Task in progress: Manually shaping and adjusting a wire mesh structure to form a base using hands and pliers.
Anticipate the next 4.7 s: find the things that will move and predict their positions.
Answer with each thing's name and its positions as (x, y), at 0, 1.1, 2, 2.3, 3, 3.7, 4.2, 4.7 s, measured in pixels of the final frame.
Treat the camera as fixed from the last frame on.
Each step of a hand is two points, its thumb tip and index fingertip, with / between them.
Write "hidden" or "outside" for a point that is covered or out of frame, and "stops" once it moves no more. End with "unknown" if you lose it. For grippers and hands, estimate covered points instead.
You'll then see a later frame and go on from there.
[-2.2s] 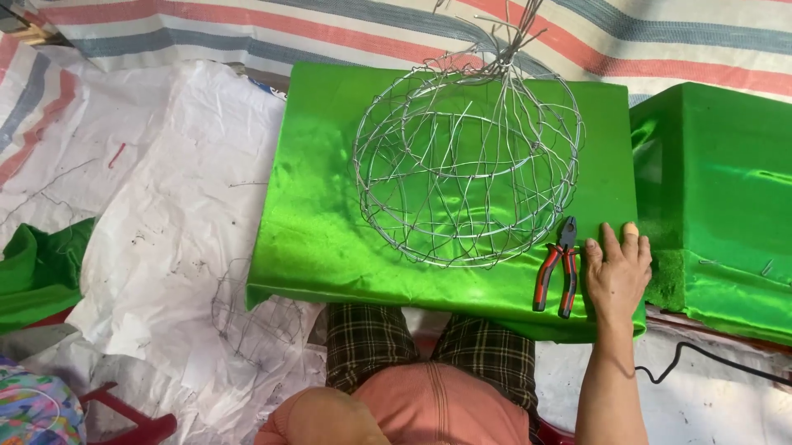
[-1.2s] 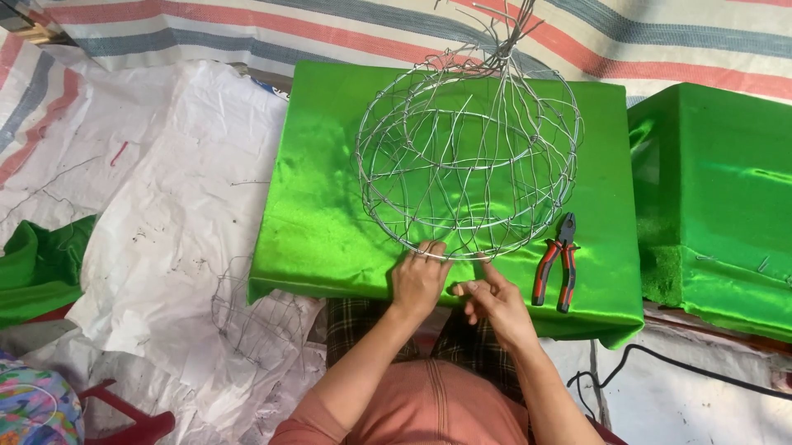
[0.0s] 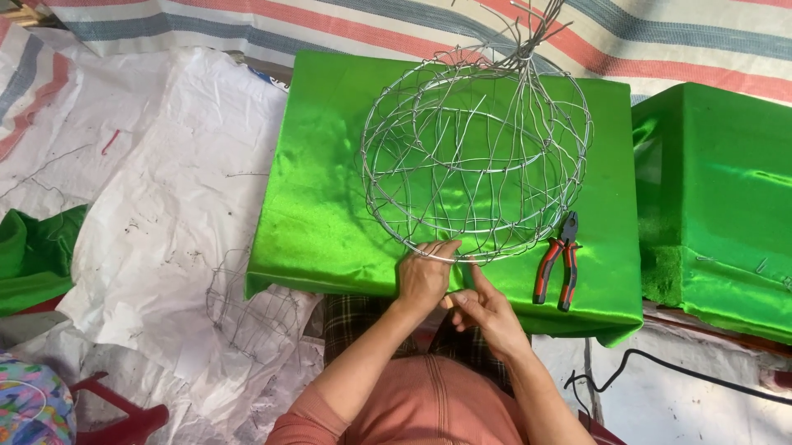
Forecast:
round wire mesh cage: (476, 158) (472, 153) (467, 139) (467, 139) (463, 137) (458, 112) (467, 118) (466, 133)
left hand: (447, 256)/(458, 250) (474, 265)/(468, 259) (479, 260)/(469, 249) (475, 257)/(469, 244) (464, 258)/(456, 246) (450, 233)/(444, 228) (460, 243)/(449, 241) (470, 257)/(455, 257)
right hand: (458, 297)/(471, 264) (495, 299)/(492, 276) (462, 237)/(450, 232) (459, 237)/(448, 234) (454, 233)/(448, 236) (438, 229)/(444, 206) (449, 231)/(446, 243) (456, 247)/(457, 231)

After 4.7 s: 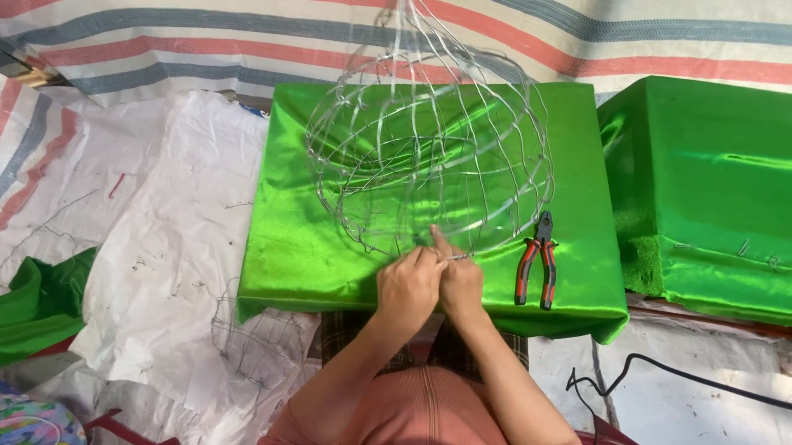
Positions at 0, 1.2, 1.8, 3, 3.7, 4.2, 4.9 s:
round wire mesh cage: (429, 146) (438, 172) (434, 170) (432, 173) (432, 173) (440, 172) (438, 168)
left hand: (445, 263)/(432, 265) (396, 284)/(382, 273) (417, 296)/(415, 281) (368, 291)/(368, 279) (373, 282)/(357, 260) (377, 275)/(362, 248) (375, 265)/(380, 266)
right hand: (432, 255)/(433, 240) (426, 327)/(446, 279) (449, 320)/(454, 287) (486, 299)/(493, 275) (482, 297)/(480, 282) (466, 295)/(477, 268) (466, 274)/(455, 264)

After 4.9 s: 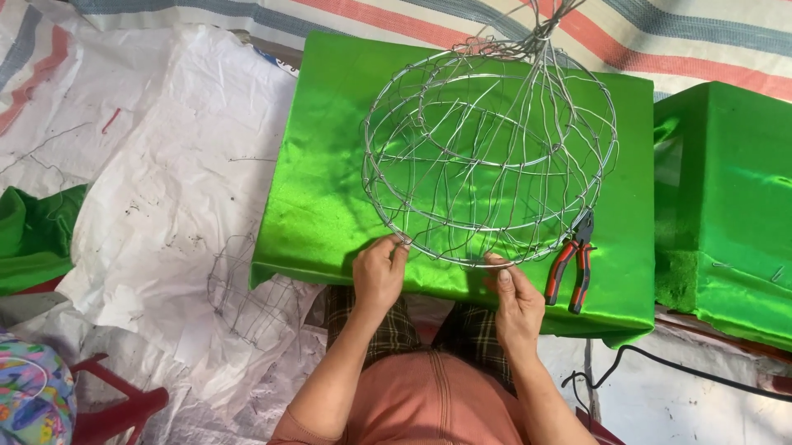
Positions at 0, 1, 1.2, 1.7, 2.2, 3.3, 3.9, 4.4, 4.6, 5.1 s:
round wire mesh cage: (490, 152) (489, 159) (489, 159) (489, 159) (490, 158) (481, 147) (474, 162) stops
left hand: (402, 246)/(406, 247) (415, 283)/(421, 273) (460, 312)/(465, 301) (476, 303)/(471, 257) (481, 270)/(493, 252) (458, 248)/(468, 237) (415, 287)/(421, 272) (436, 273)/(427, 256) (437, 269)/(429, 256) (426, 264)/(431, 256)
right hand: (503, 269)/(491, 257) (532, 284)/(548, 266) (530, 283)/(543, 265) (529, 286)/(552, 263) (533, 280)/(550, 256) (499, 283)/(503, 253) (493, 302)/(495, 278) (468, 302)/(469, 282) (453, 287)/(451, 266) (440, 276)/(442, 264)

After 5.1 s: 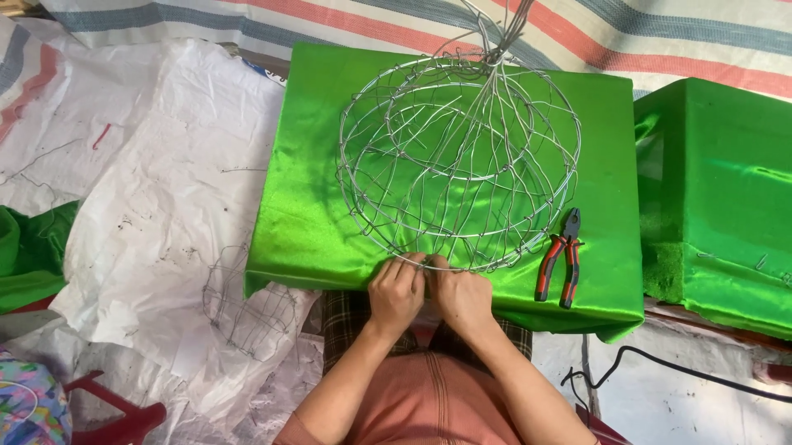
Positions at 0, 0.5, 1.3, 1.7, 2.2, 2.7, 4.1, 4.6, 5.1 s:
red and black pliers: (564, 253) (564, 253) (564, 253) (564, 253) (564, 253) (570, 246) (573, 243) (578, 279) (517, 316)
left hand: (420, 266)/(424, 258) (414, 265)/(416, 250) (421, 271)/(419, 239) (415, 278)/(421, 259) (408, 293)/(414, 285) (426, 301)/(433, 295) (426, 309)/(432, 302) (450, 321)/(457, 314) (450, 315)/(456, 312)
right hand: (434, 277)/(436, 265) (427, 276)/(433, 266) (431, 276)/(434, 270) (429, 290)/(428, 266) (480, 311)/(479, 291) (547, 276)/(558, 258) (564, 270)/(571, 270) (572, 293)/(576, 285) (515, 367)/(501, 320)

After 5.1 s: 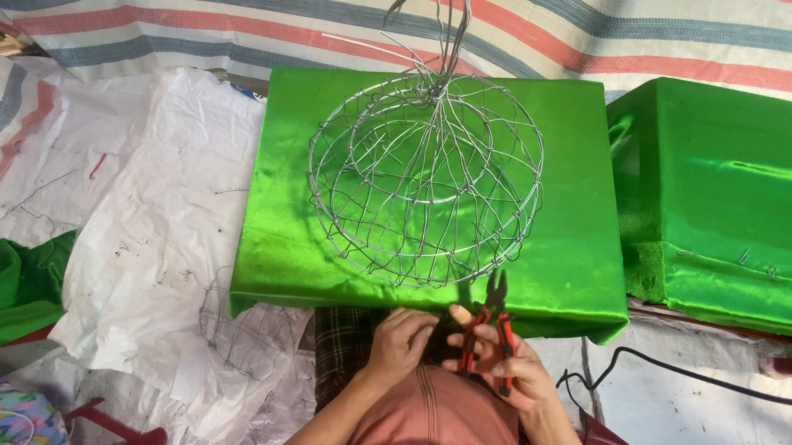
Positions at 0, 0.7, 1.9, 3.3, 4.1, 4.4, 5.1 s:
red and black pliers: (491, 325) (506, 324) (489, 306) (482, 320) (458, 335) (513, 335) (449, 349)
left hand: (431, 326)/(436, 322) (426, 329)/(431, 325) (485, 351)/(466, 278) (396, 300)/(407, 286) (374, 303)/(380, 294) (372, 303)/(376, 293) (360, 297)/(362, 286)
right hand: (493, 376)/(476, 330) (506, 375)/(487, 334) (483, 352)/(468, 315) (475, 369)/(457, 327) (454, 377)/(435, 345) (493, 364)/(487, 345) (441, 390)/(430, 370)

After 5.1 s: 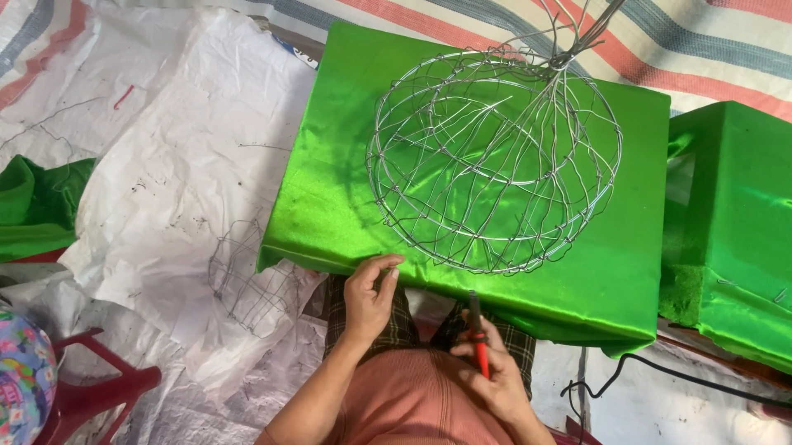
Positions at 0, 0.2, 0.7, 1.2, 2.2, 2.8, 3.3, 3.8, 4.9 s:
round wire mesh cage: (494, 161) (494, 161) (494, 161) (494, 161) (500, 167) (482, 161) (477, 158) (474, 150) (474, 148)
red and black pliers: (478, 336) (459, 338) (582, 318) (595, 260) (621, 287) stops
left hand: (395, 270)/(399, 260) (394, 265)/(394, 248) (369, 240)/(362, 215) (367, 193)/(338, 163) (374, 137)/(396, 120) (367, 169)/(371, 137) (339, 160)/(347, 146) (353, 167)/(343, 142) (363, 201)/(371, 175)
right hand: (461, 375)/(453, 354) (445, 380)/(435, 360) (542, 322)/(577, 299) (577, 286)/(594, 275) (553, 252)/(573, 227) (574, 194)/(586, 164) (563, 242)/(566, 222) (575, 225)/(577, 203) (558, 230)/(572, 206)

